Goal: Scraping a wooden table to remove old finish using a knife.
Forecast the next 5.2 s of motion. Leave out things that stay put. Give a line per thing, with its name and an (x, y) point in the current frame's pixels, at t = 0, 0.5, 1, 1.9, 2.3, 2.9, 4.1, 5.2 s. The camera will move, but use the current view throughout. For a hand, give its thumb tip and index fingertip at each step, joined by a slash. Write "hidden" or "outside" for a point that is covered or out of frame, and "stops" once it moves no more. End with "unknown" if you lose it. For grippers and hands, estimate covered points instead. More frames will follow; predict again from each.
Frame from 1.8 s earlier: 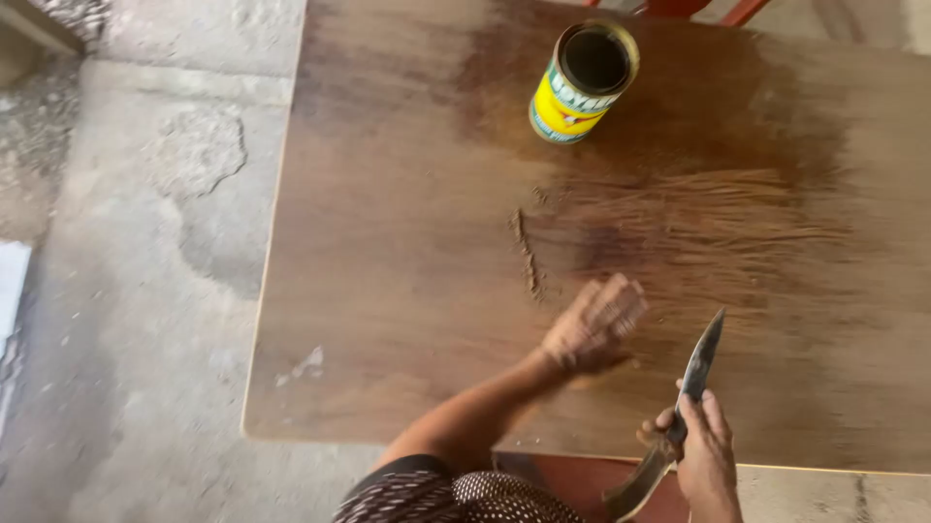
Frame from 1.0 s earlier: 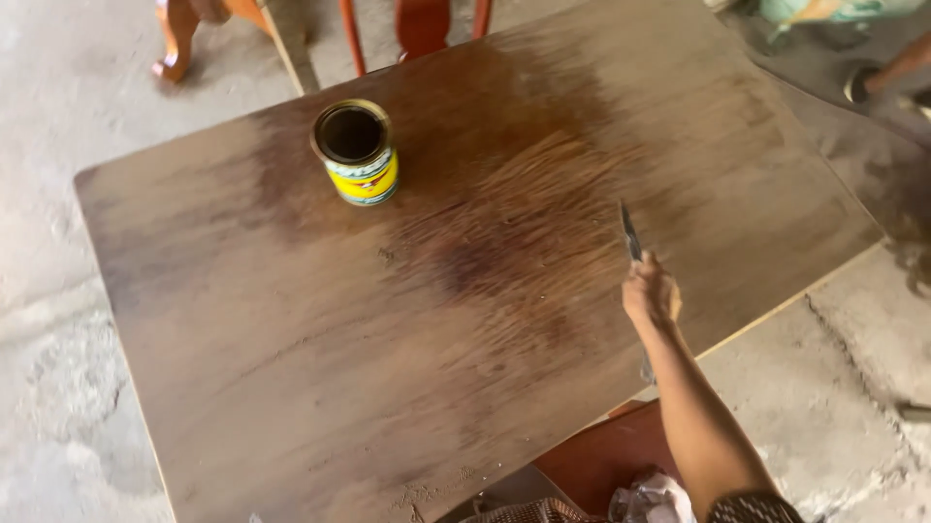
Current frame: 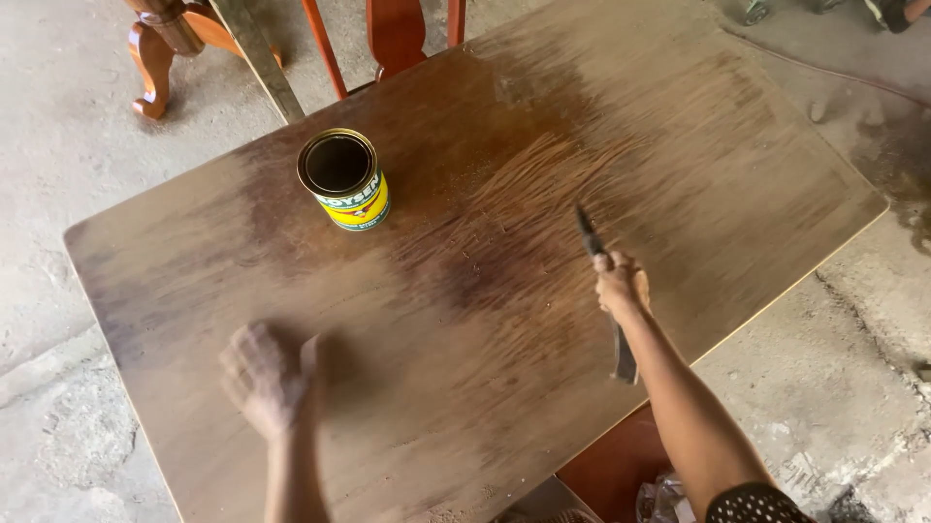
long steel knife: (604, 272) (543, 281) (522, 281) (440, 314) (419, 320) (351, 380) (256, 464) (413, 339)
right hand: (593, 260)/(586, 272) (541, 264)/(536, 283) (519, 274)/(526, 280) (442, 295)/(441, 326) (418, 306)/(420, 332) (352, 371)/(368, 371) (248, 467)/(266, 468) (408, 335)/(419, 338)

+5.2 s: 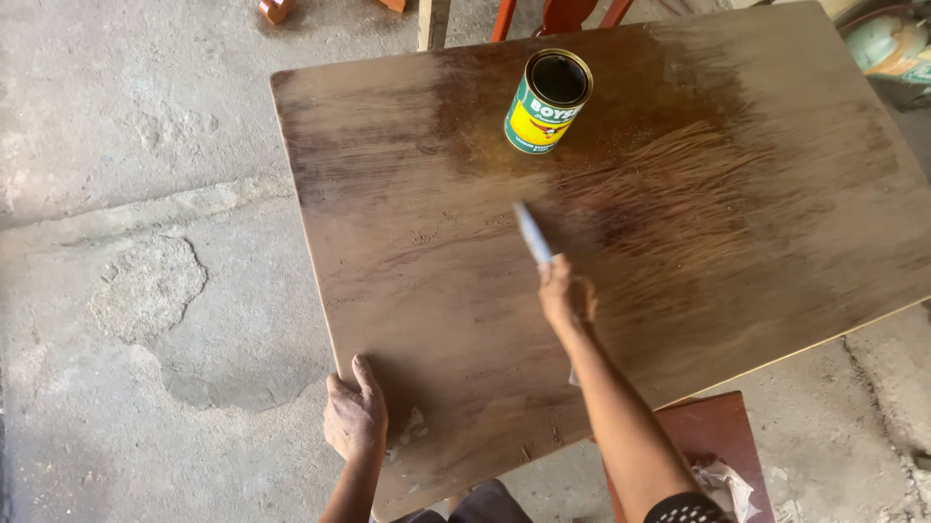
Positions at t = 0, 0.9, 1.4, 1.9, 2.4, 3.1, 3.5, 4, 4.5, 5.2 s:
long steel knife: (548, 270) (587, 264) (584, 269) (536, 264) (543, 255) (374, 322) (541, 296) (512, 311) (505, 317) (498, 318)
left hand: (361, 358)/(347, 377) (358, 353)/(349, 376) (361, 354)/(352, 375) (360, 354)/(351, 377) (358, 355)/(347, 372) (345, 364)/(351, 361) (339, 351)/(349, 351) (334, 354)/(340, 359) (339, 354)/(345, 367) (342, 354)/(350, 371)
right hand: (548, 264)/(551, 272) (583, 253)/(588, 268) (581, 261)/(584, 271) (532, 256)/(536, 255) (533, 250)/(534, 257) (374, 313)/(385, 317) (532, 283)/(536, 299) (502, 305)/(515, 310) (500, 316)/(510, 315) (491, 313)/(497, 324)

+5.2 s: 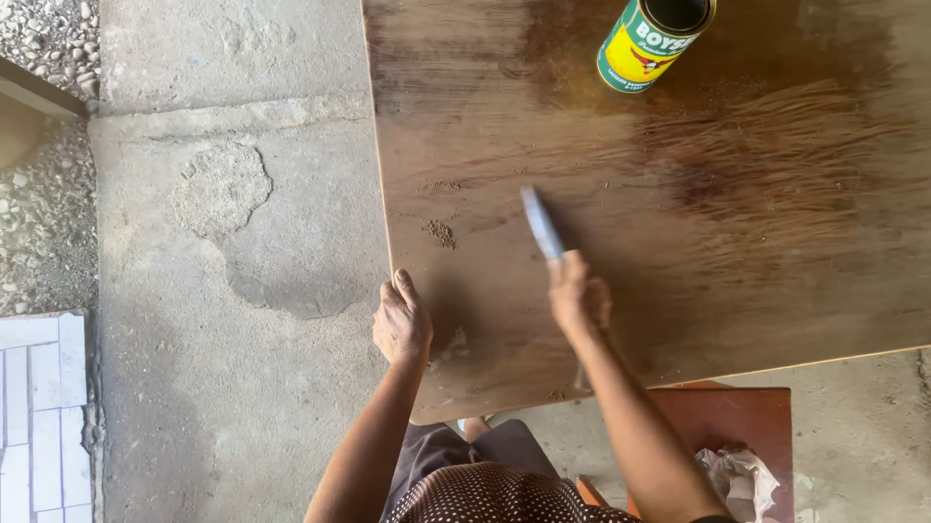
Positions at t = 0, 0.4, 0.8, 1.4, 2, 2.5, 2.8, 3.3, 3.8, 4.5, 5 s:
long steel knife: (560, 267) (454, 302) (564, 317) (479, 307) (492, 303) (557, 290) (548, 292) (510, 297) (571, 272) (597, 271) (528, 279)
left hand: (402, 270)/(404, 292) (356, 298)/(384, 285) (391, 330)/(405, 328) (393, 326)/(407, 328) (391, 325)/(412, 333) (395, 325)/(414, 334) (392, 326)/(414, 343) stops
right hand: (555, 261)/(558, 274) (447, 301)/(460, 298) (563, 305)/(564, 319) (478, 298)/(491, 301) (487, 294)/(497, 303) (554, 279)/(562, 286) (542, 285)/(550, 299) (510, 297)/(518, 302) (593, 266)/(587, 274) (598, 258)/(597, 274) (523, 275)/(533, 277)

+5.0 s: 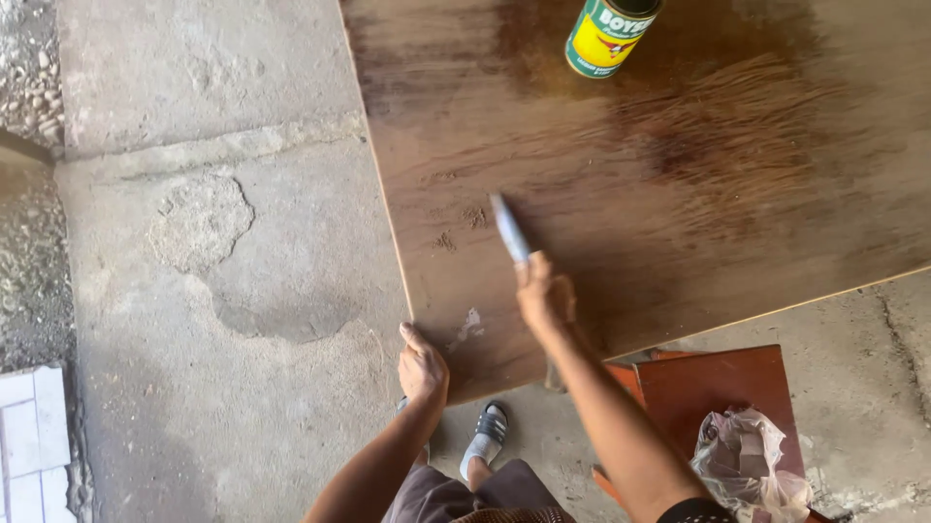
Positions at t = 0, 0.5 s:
long steel knife: (525, 267) (582, 285)
right hand: (521, 263)/(530, 264) (563, 279)/(571, 288)

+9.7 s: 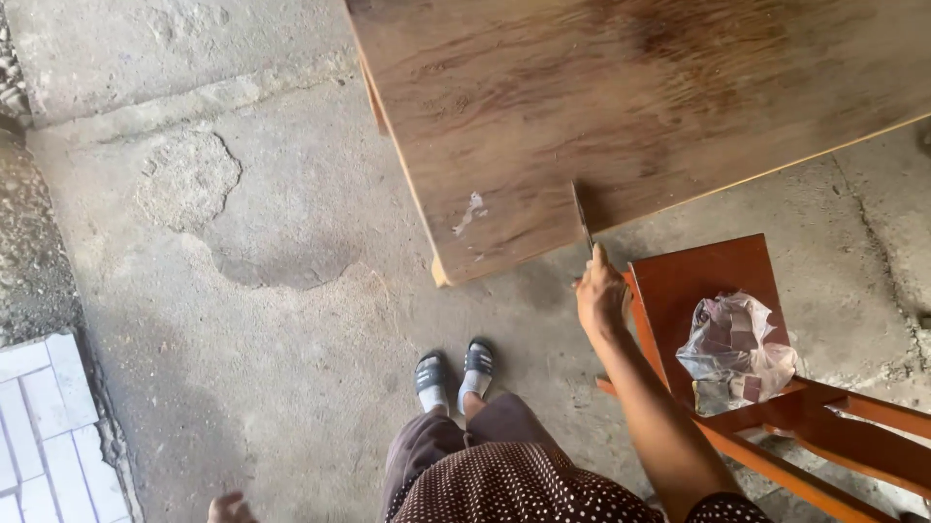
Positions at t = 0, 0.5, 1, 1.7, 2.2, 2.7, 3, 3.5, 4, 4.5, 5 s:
long steel knife: (591, 244) (560, 268) (523, 269) (547, 254) (569, 237) (552, 223) (604, 199) (582, 184) (587, 178) (597, 166) (580, 160)
left hand: (269, 492)/(242, 482) (261, 449)/(238, 443) (254, 452)/(233, 451) (362, 327)/(355, 323) (401, 239)/(416, 246) (401, 236)/(417, 249) (406, 235)/(422, 251) (411, 233)/(424, 248) (407, 242)/(420, 262) (404, 252)/(420, 269) (405, 256)/(420, 273)
right hand: (576, 272)/(578, 256) (548, 302)/(548, 288) (516, 310)/(517, 286) (539, 283)/(541, 283) (582, 268)/(579, 263) (580, 240)/(571, 240) (614, 215)/(606, 219) (591, 202)/(590, 192) (591, 204)/(589, 187) (596, 180)/(591, 188) (587, 183)/(583, 189)

